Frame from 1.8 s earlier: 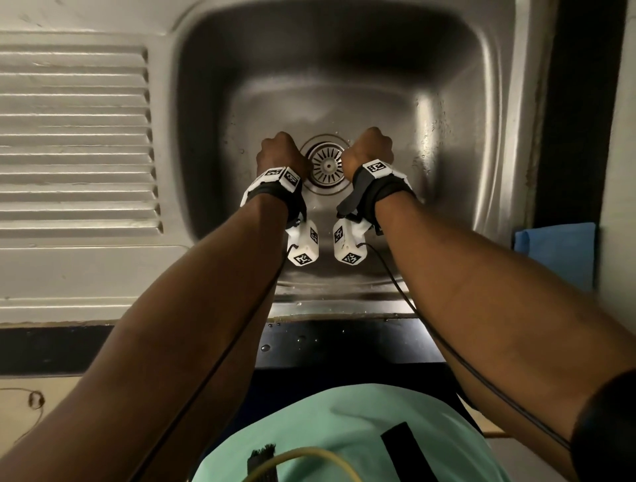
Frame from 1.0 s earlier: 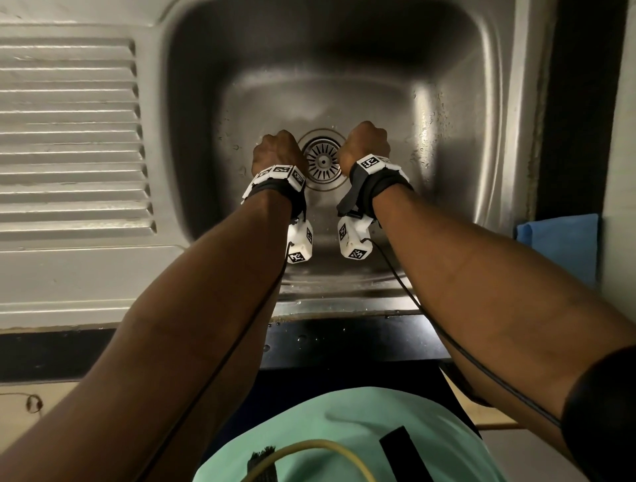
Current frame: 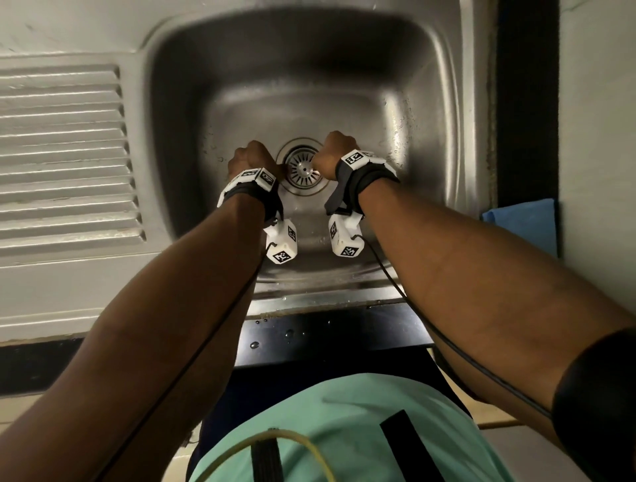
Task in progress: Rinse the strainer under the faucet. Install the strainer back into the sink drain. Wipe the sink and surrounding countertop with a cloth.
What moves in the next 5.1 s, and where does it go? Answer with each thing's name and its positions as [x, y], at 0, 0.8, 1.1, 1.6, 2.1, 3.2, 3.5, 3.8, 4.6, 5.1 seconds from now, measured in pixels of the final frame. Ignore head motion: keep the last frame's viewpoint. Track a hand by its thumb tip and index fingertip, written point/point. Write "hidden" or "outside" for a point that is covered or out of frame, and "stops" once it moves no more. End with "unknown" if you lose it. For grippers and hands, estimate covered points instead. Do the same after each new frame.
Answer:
folded blue cloth: [523, 229] [523, 229] [523, 229] [523, 229] [523, 229] [504, 243] [463, 274] [433, 279] [413, 272] [456, 273]
left hand: [292, 168]/[261, 160] [325, 157]/[317, 143] [346, 179]/[348, 150] [385, 242]/[379, 208] [438, 320]/[411, 285] [452, 335]/[413, 285] [448, 357]/[407, 274] [426, 360]/[383, 297] [417, 353]/[384, 290] [422, 358]/[386, 284]
right hand: [316, 162]/[323, 160] [344, 169]/[351, 173] [373, 197]/[376, 197] [407, 253]/[411, 239] [483, 306]/[483, 281] [511, 288]/[523, 254] [482, 314]/[496, 276] [441, 324]/[448, 282] [412, 317]/[400, 278] [455, 313]/[446, 290]

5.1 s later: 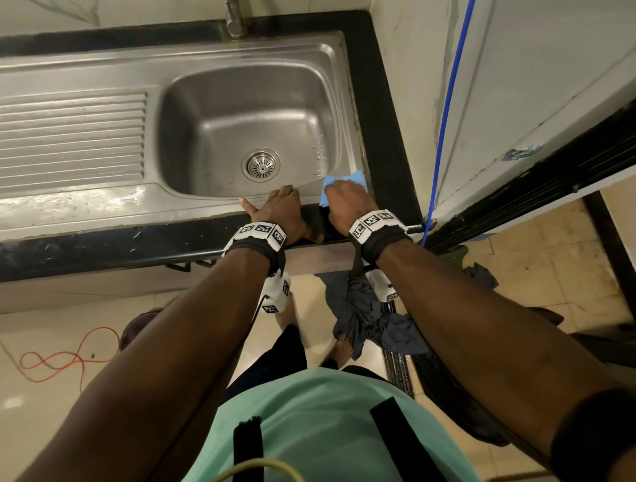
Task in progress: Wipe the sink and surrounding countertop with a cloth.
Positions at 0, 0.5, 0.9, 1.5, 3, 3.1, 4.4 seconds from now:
folded blue cloth: [343, 187] [337, 197] [334, 205] [349, 221] [350, 156] [347, 150] [376, 203]
left hand: [323, 240]/[298, 198] [321, 242]/[295, 201] [322, 242]/[296, 204] [319, 246]/[297, 203] [344, 246]/[334, 203] [343, 246]/[334, 207] [340, 246]/[328, 213]
right hand: [339, 204]/[336, 195] [340, 221]/[325, 194] [334, 229]/[320, 201] [347, 243]/[336, 216] [338, 183]/[336, 157] [335, 171]/[335, 148] [368, 231]/[368, 196]

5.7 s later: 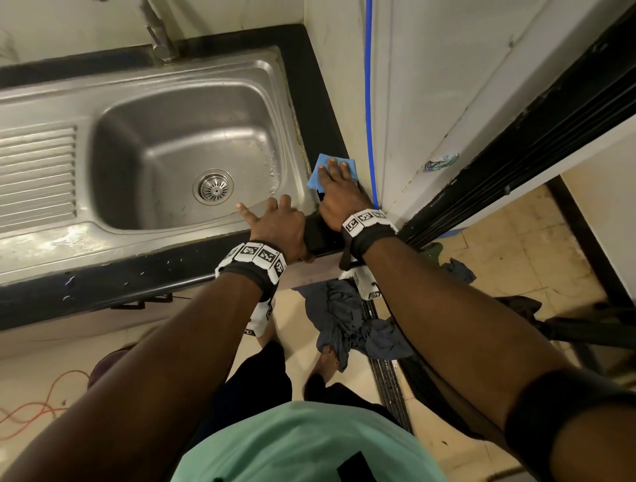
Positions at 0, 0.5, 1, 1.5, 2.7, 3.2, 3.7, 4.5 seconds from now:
folded blue cloth: [332, 173] [333, 182] [337, 243] [325, 227] [282, 126] [295, 136] [309, 147] [326, 163]
left hand: [313, 260]/[292, 226] [315, 260]/[293, 224] [313, 257]/[294, 226] [308, 255]/[292, 224] [309, 203]/[285, 170] [314, 205]/[291, 166] [317, 212]/[296, 172] [311, 211]/[293, 174]
right hand: [326, 200]/[324, 167] [329, 207]/[325, 173] [336, 277]/[326, 239] [322, 256]/[312, 222] [282, 150]/[271, 131] [292, 166]/[286, 137] [302, 172]/[300, 143] [311, 189]/[316, 160]

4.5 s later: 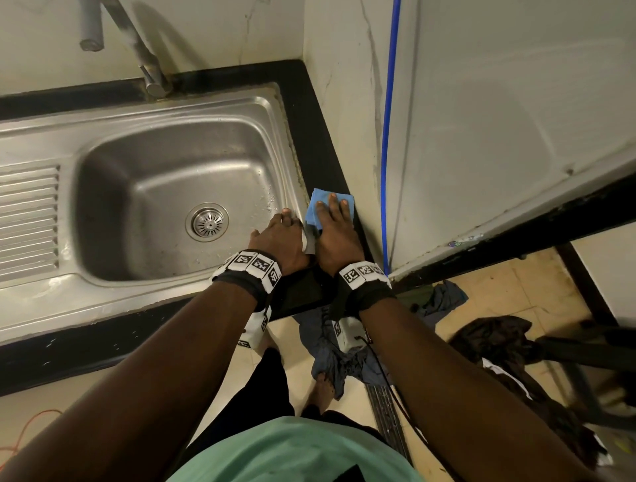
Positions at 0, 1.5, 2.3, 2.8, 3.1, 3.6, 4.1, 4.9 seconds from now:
folded blue cloth: [330, 208] [326, 221] [280, 156] [284, 167] [295, 167] [316, 166] [306, 131] [284, 155]
right hand: [314, 236]/[319, 204] [323, 245]/[316, 216] [278, 177]/[270, 163] [281, 191]/[278, 166] [292, 190]/[298, 165] [308, 193]/[320, 170] [309, 149]/[310, 134] [291, 176]/[279, 155]

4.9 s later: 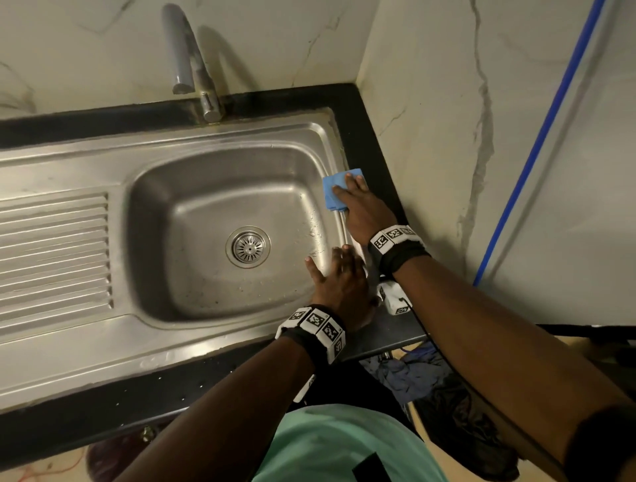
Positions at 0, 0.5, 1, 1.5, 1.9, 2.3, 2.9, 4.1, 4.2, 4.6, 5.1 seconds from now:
folded blue cloth: [344, 188] [336, 178] [322, 167] [308, 135] [302, 136] [279, 141] [236, 157] [282, 113] [266, 117] [252, 125] [242, 112]
left hand: [378, 296]/[358, 254] [335, 249]/[339, 237] [235, 177]/[218, 130] [216, 182]/[210, 132] stops
right hand: [351, 211]/[337, 187] [339, 204]/[330, 179] [325, 190]/[317, 164] [312, 158]/[305, 136] [302, 156]/[299, 133] [284, 159]/[277, 136] [242, 174]/[225, 159] [284, 128]/[283, 113] [262, 137]/[262, 119] [254, 146]/[243, 125] [256, 125]/[239, 112]

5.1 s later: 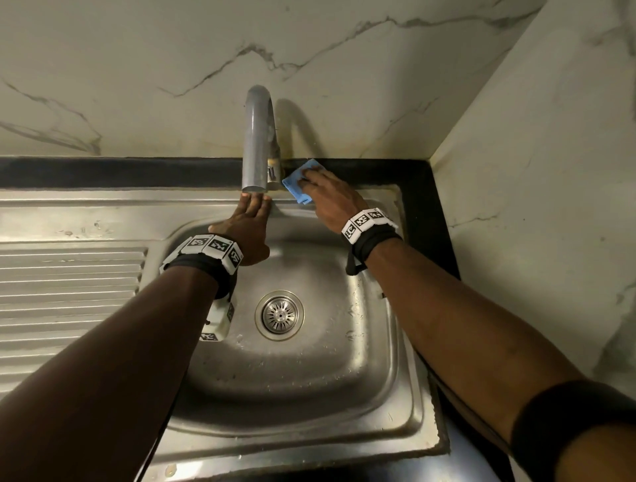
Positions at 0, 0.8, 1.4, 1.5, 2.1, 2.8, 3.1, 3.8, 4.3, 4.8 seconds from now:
folded blue cloth: [304, 181] [307, 174] [382, 179] [363, 185] [365, 179] [414, 176] [421, 207] [426, 225] [414, 194] [379, 204]
left hand: [261, 250]/[263, 198] [266, 252]/[264, 199] [267, 248]/[266, 196] [269, 248]/[268, 194] [290, 248]/[285, 194] [284, 254]/[282, 196] [285, 250]/[282, 194] [283, 251]/[284, 194] [280, 250]/[284, 194] [277, 246]/[285, 194]
right hand: [317, 197]/[301, 180] [312, 187]/[301, 174] [377, 199]/[376, 177] [358, 208]/[359, 183] [380, 198]/[359, 177] [420, 192]/[411, 176] [418, 229]/[414, 205] [416, 244]/[420, 224] [411, 215]/[404, 194] [377, 224]/[373, 199]

